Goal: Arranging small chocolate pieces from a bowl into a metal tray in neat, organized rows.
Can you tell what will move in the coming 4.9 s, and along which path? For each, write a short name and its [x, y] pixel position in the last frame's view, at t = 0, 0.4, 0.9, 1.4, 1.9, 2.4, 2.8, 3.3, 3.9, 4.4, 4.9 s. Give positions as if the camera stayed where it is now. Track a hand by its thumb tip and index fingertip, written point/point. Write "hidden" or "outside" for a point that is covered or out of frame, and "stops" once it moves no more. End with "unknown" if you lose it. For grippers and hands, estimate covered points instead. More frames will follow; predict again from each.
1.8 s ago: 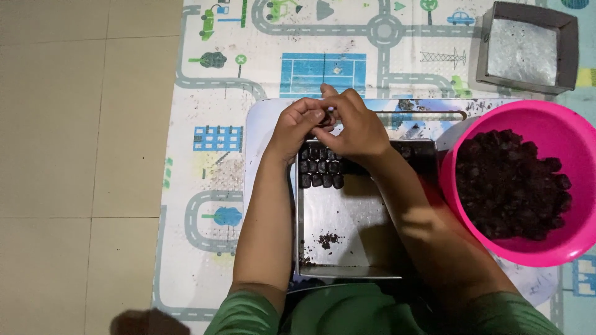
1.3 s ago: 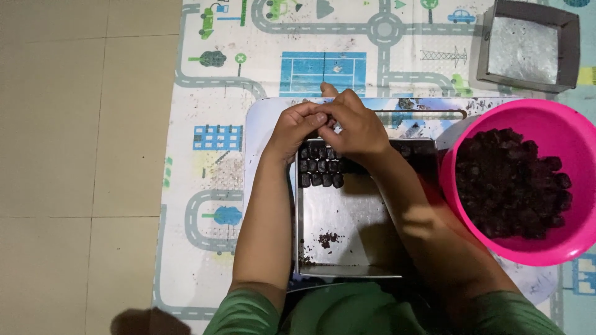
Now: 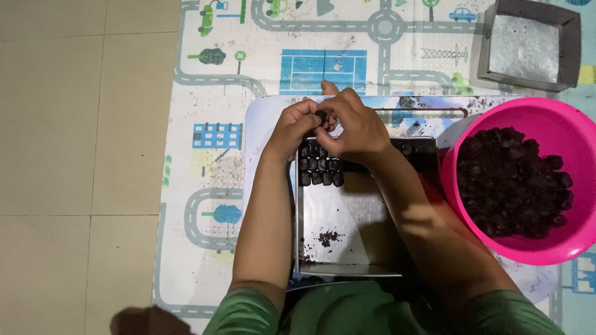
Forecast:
small dark chocolate piece: [321, 117] [325, 118] [325, 113] [327, 118] [324, 115] [326, 116] [324, 115] [327, 115] [315, 167] [350, 187] [352, 189]
left hand: [320, 117]/[320, 118] [321, 113]/[323, 116] [325, 107]/[324, 116] [325, 111]/[324, 120] [319, 104]/[323, 110] [326, 108]/[322, 115] [323, 105]/[323, 116] [326, 108]/[325, 116] [309, 95]/[331, 106] [312, 103]/[331, 106] [314, 106]/[331, 106]
right hand: [316, 125]/[320, 109] [316, 125]/[319, 108] [315, 121]/[320, 104] [318, 116]/[323, 110] [317, 120]/[311, 105] [317, 123]/[314, 95] [317, 120]/[315, 108] [320, 118]/[320, 99] [317, 182]/[310, 158] [353, 201]/[352, 177] [354, 200]/[359, 188]

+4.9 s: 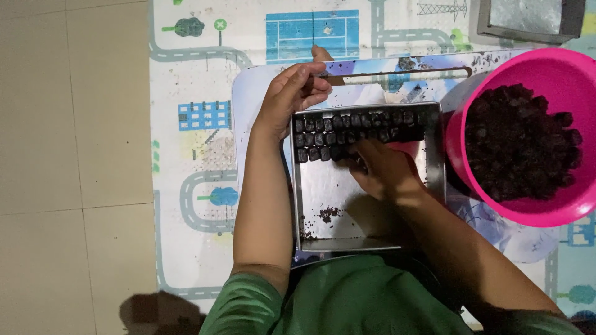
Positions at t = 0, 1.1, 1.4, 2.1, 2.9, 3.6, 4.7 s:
right hand: [352, 166]/[356, 154] [510, 127]/[500, 86] [501, 124]/[492, 80] [500, 114]/[497, 94] [517, 121]/[521, 109] [542, 129]/[532, 119] [551, 138]/[545, 116]

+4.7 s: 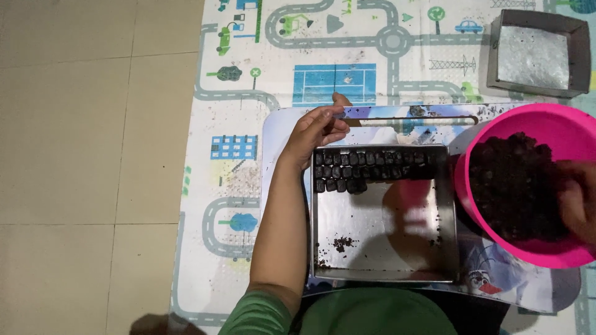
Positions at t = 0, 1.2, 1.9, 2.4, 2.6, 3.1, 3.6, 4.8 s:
right hand: [570, 189]/[563, 167] [555, 205]/[547, 184] [550, 203]/[559, 184] [535, 210]/[538, 193] [532, 209]/[538, 191] [548, 188]/[549, 199] [545, 199]/[543, 189] [560, 199]/[544, 180]

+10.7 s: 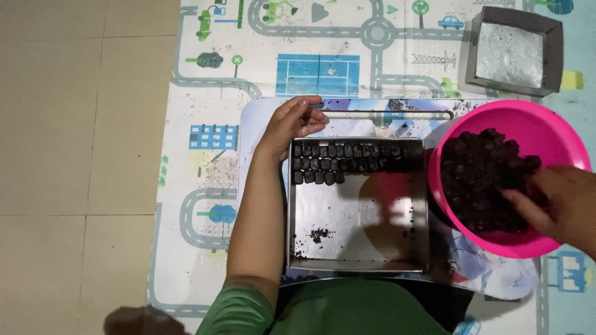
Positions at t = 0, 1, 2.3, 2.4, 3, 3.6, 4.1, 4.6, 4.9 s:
right hand: [518, 196]/[531, 198] [503, 205]/[510, 194] [498, 203]/[501, 195] [498, 201]/[505, 191] [500, 201]/[505, 192] [506, 202]/[509, 195] [503, 199]/[507, 186] stops

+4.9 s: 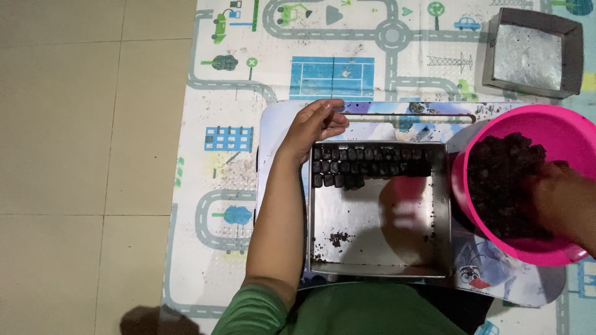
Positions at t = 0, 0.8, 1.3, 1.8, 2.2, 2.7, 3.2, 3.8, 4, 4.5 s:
right hand: [525, 202]/[527, 191] [527, 205]/[532, 193] [529, 203]/[527, 193] [531, 204]/[529, 197] [528, 203]/[524, 190] [521, 200]/[526, 186] [521, 205]/[524, 187] [524, 193]/[530, 182] [529, 193]/[527, 171] [533, 190]/[528, 169]

